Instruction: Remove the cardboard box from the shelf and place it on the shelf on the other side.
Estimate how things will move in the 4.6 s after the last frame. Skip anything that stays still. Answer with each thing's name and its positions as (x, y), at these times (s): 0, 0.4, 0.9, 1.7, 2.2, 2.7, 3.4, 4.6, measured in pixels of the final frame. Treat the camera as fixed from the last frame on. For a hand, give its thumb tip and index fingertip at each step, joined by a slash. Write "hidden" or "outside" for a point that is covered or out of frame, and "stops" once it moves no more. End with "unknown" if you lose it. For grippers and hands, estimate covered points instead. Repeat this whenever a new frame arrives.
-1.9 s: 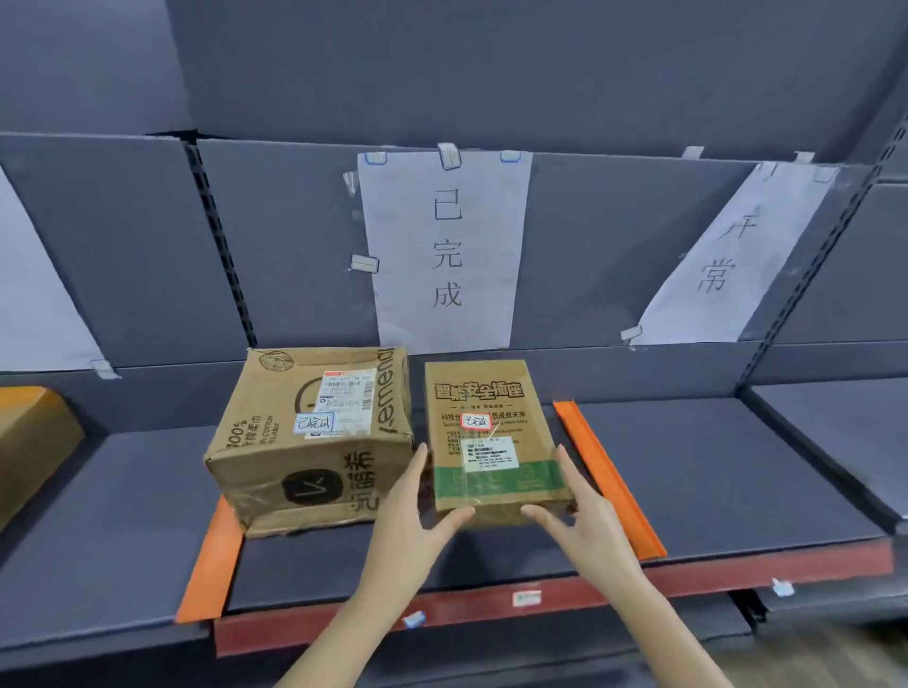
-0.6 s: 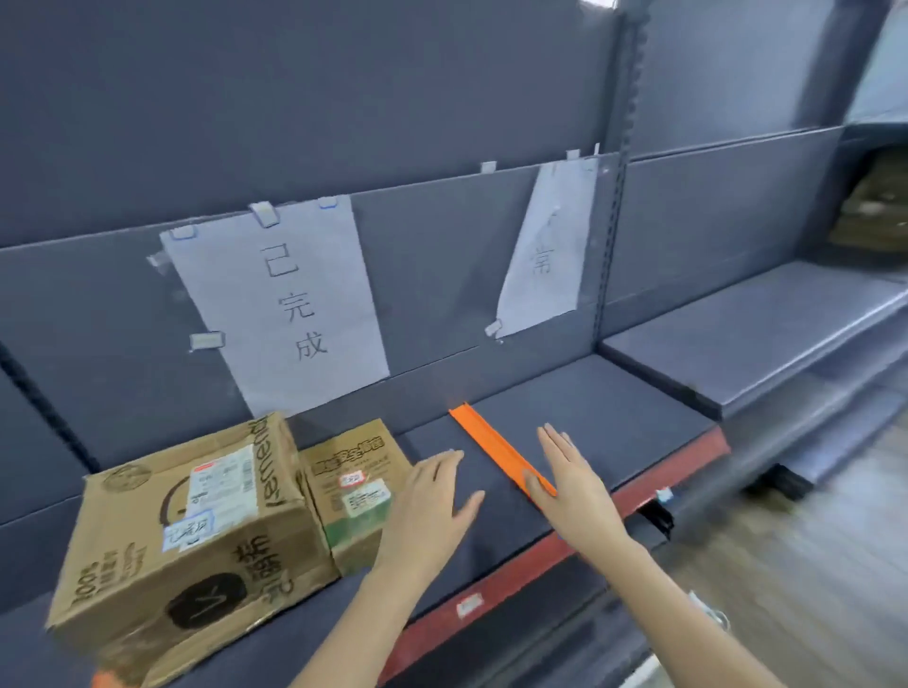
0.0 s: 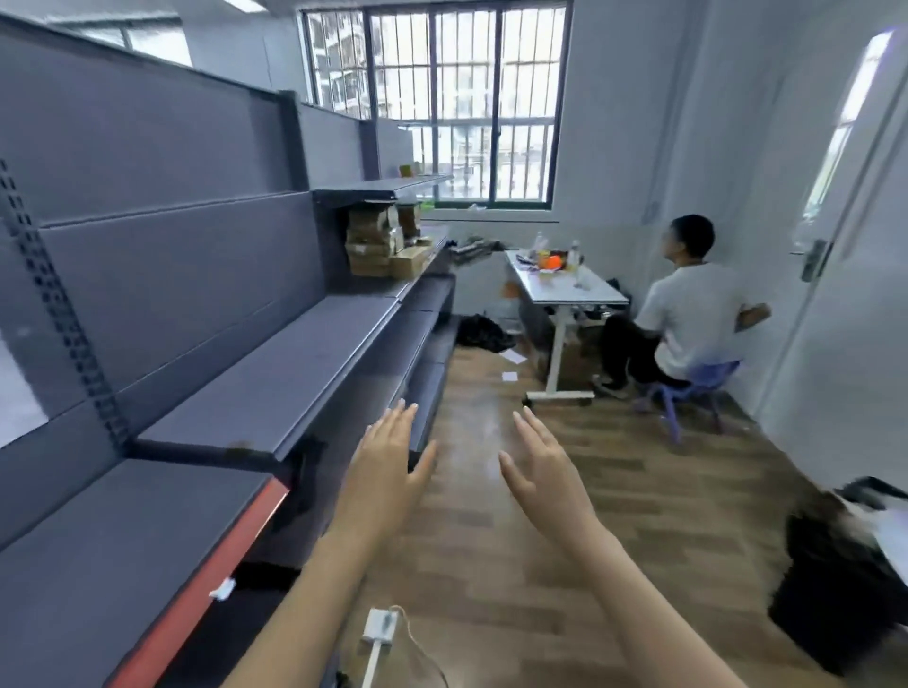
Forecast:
cardboard box with orange tape: (407, 220) (407, 220) (407, 220) (407, 220) (407, 220) (407, 220) (407, 217) (463, 213)
left hand: (434, 437)/(412, 393) (523, 344)/(506, 322) (517, 269)/(507, 257) (474, 227)/(466, 221) (443, 220)/(434, 214) (425, 217)/(412, 210) (417, 214)/(407, 204) (476, 209)/(475, 200)
right hand: (500, 450)/(516, 405) (567, 346)/(574, 322) (543, 275)/(548, 261) (491, 230)/(492, 223) (460, 224)/(460, 217) (432, 213)/(430, 203) (419, 214)/(411, 208) (466, 204)/(451, 195)

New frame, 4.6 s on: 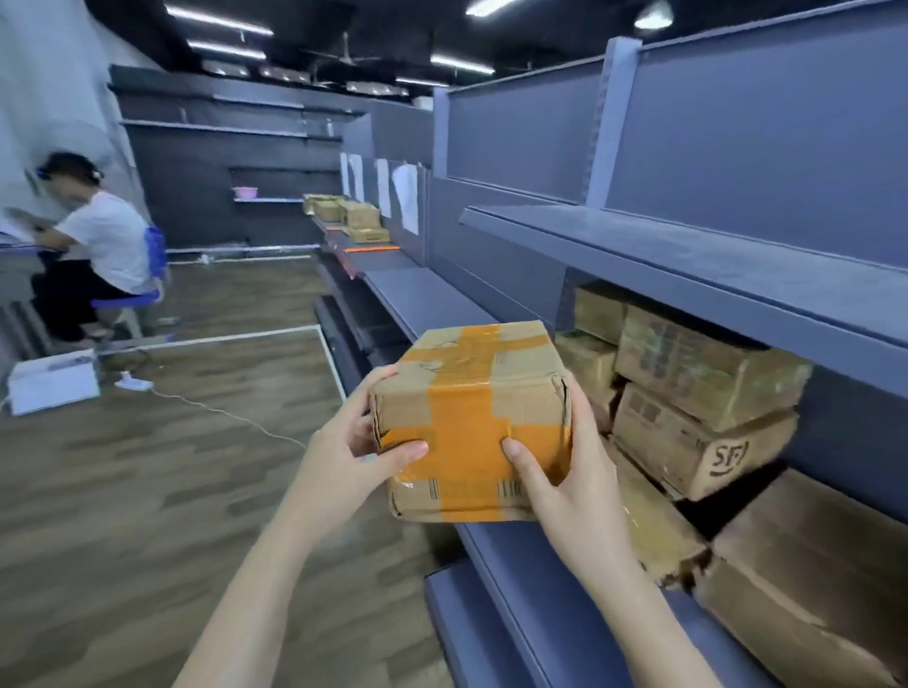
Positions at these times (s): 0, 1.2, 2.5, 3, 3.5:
cardboard box with orange tape: (472, 418) (250, 226) (241, 185) (309, 186) (328, 183)
left hand: (429, 447)/(407, 365) (236, 233)/(220, 207) (231, 185)/(225, 172) (292, 181)/(293, 169) (307, 174)/(312, 167)
right hand: (505, 438)/(564, 360) (262, 234)/(271, 206) (246, 188)/(252, 174) (301, 186)/(307, 174) (309, 182)/(317, 177)

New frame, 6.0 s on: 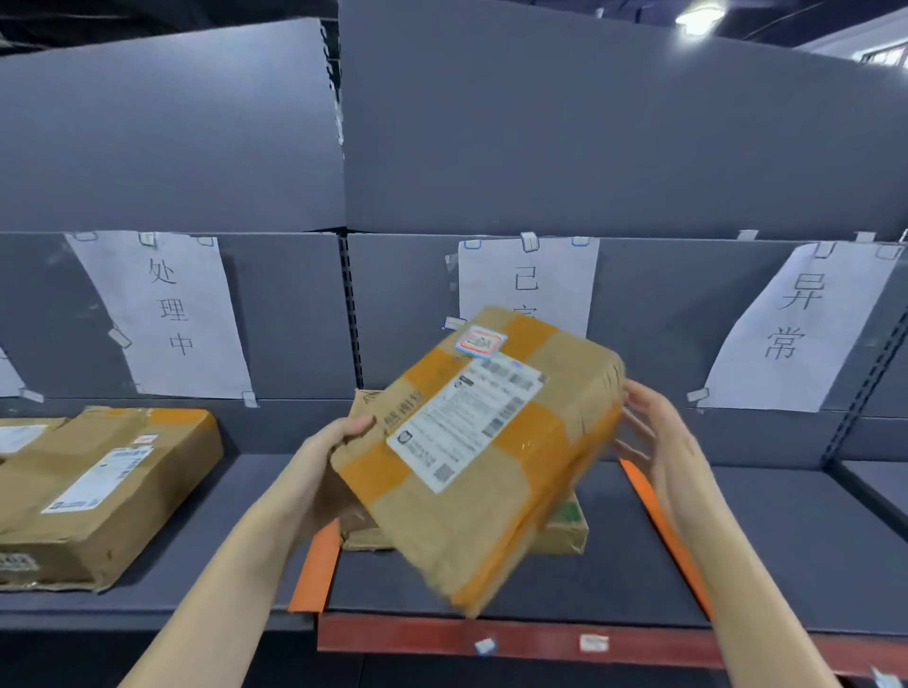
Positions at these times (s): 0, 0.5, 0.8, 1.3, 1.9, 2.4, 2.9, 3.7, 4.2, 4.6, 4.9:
cardboard box with orange tape: (480, 447) (547, 412) (625, 452) (709, 455) (698, 459) (685, 464) (697, 464) hidden hidden hidden hidden
left hand: (385, 412)/(408, 428) (493, 423)/(485, 372) (568, 473)/(547, 420) (648, 491)/(606, 458) (637, 494)/(590, 456) (625, 493)/(582, 457) (632, 478)/(609, 447) outside unknown
right hand: (628, 391)/(604, 368) (569, 483)/(629, 379) (634, 523)/(684, 438) (689, 534)/(714, 463) (674, 524)/(689, 462) (663, 521)/(675, 463) (681, 506)/(702, 459) outside unknown

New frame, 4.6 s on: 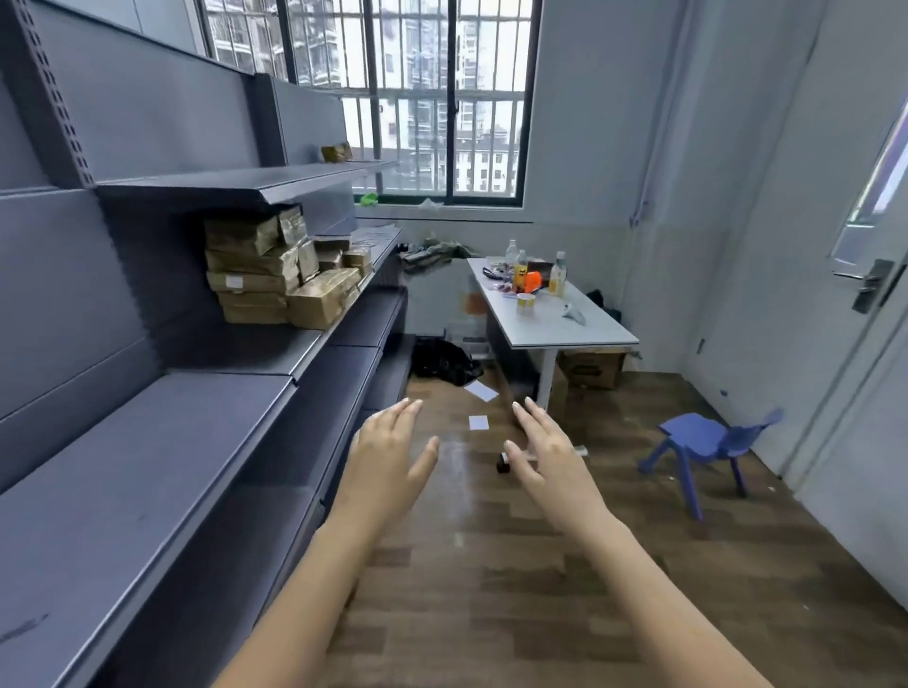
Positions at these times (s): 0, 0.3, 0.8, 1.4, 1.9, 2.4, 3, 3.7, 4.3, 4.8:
flat brown cardboard box: (332, 244) (332, 244) (332, 244) (332, 244) (332, 244) (331, 243) (336, 215) (384, 217) (436, 266) (471, 342)
left hand: (443, 432)/(420, 394) (431, 306)/(422, 283) (430, 255)/(421, 243) (390, 230)/(381, 223) (360, 225)/(347, 219) (353, 237)/(333, 236) (360, 216)/(345, 208) (406, 217)/(401, 208) (449, 273)/(456, 253) (483, 358)/(501, 335)
right hand: (504, 439)/(513, 396) (470, 314)/(477, 290) (450, 258)/(453, 245) (409, 231)/(408, 221) (367, 231)/(360, 218) (353, 239)/(339, 232) (360, 213)/(349, 204) (399, 215)/(387, 206) (436, 268)/(427, 251) (453, 324)/(437, 319)

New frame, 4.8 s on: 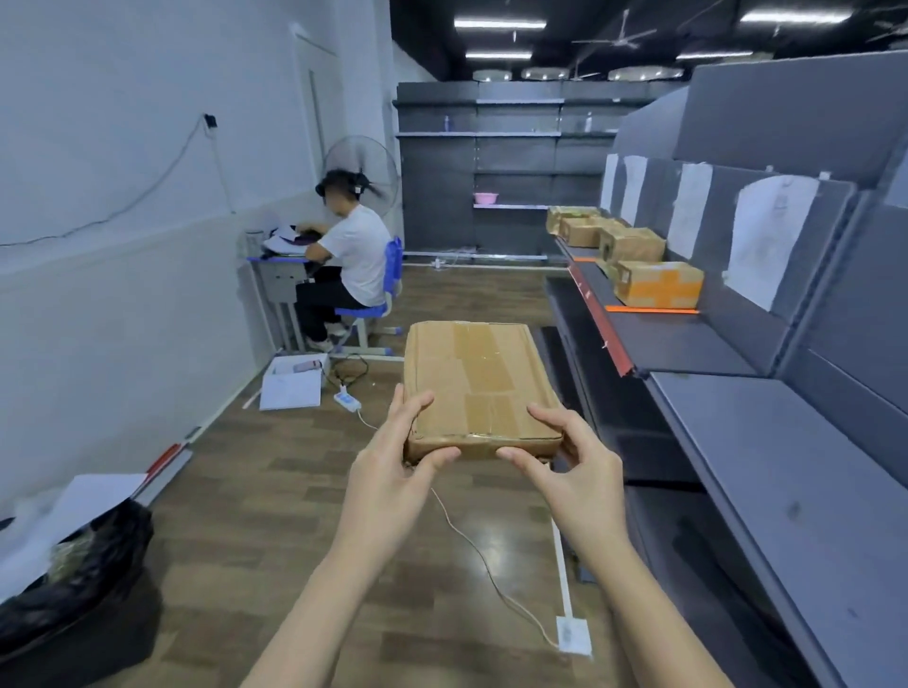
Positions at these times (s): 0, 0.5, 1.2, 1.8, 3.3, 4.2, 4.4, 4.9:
flat brown cardboard box: (477, 387) (452, 266) (521, 208) (600, 203) (617, 226) (623, 253) (629, 261) (637, 274)
left hand: (453, 451)/(440, 391) (438, 290)/(431, 262) (507, 221)/(506, 205) (576, 195)/(581, 183) (603, 198)/(615, 187) (598, 241)/(611, 235) (606, 245)/(619, 240) (600, 266)/(624, 249)
right hand: (497, 459)/(520, 408) (455, 286)/(468, 267) (518, 217)/(528, 208) (583, 209)/(590, 202) (607, 208)/(613, 196) (604, 243)/(617, 242) (609, 253)/(624, 251) (609, 274)/(620, 273)

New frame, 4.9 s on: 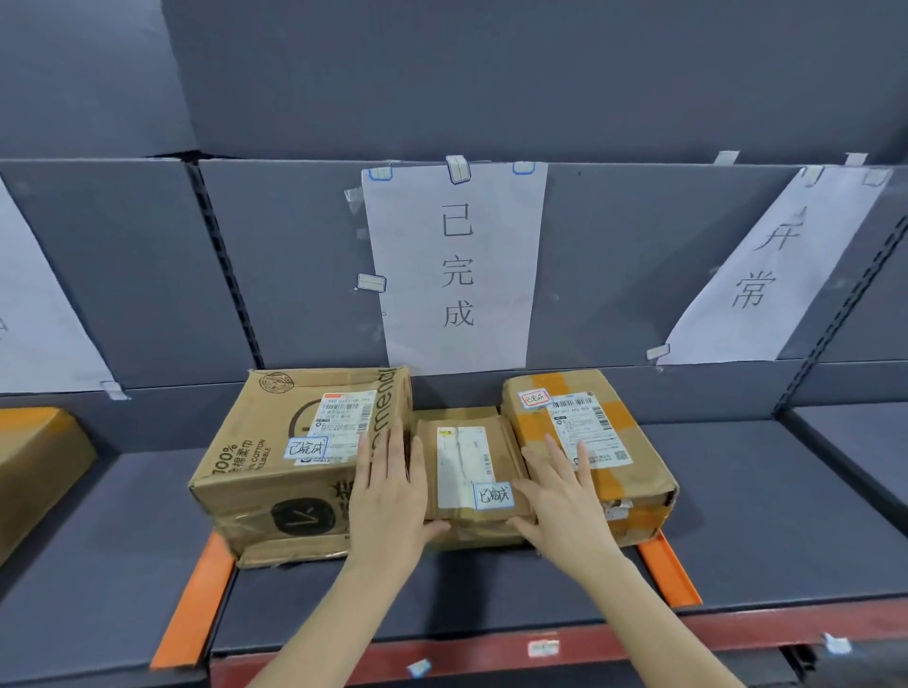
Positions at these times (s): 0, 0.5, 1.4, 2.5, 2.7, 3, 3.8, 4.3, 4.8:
flat brown cardboard box: (470, 468) (464, 435) hidden hidden hidden hidden hidden hidden hidden
left hand: (442, 561)/(401, 461) (429, 494)/(410, 433) outside outside outside outside outside outside outside
right hand: (513, 545)/(522, 510) (486, 469)/(498, 433) outside unknown

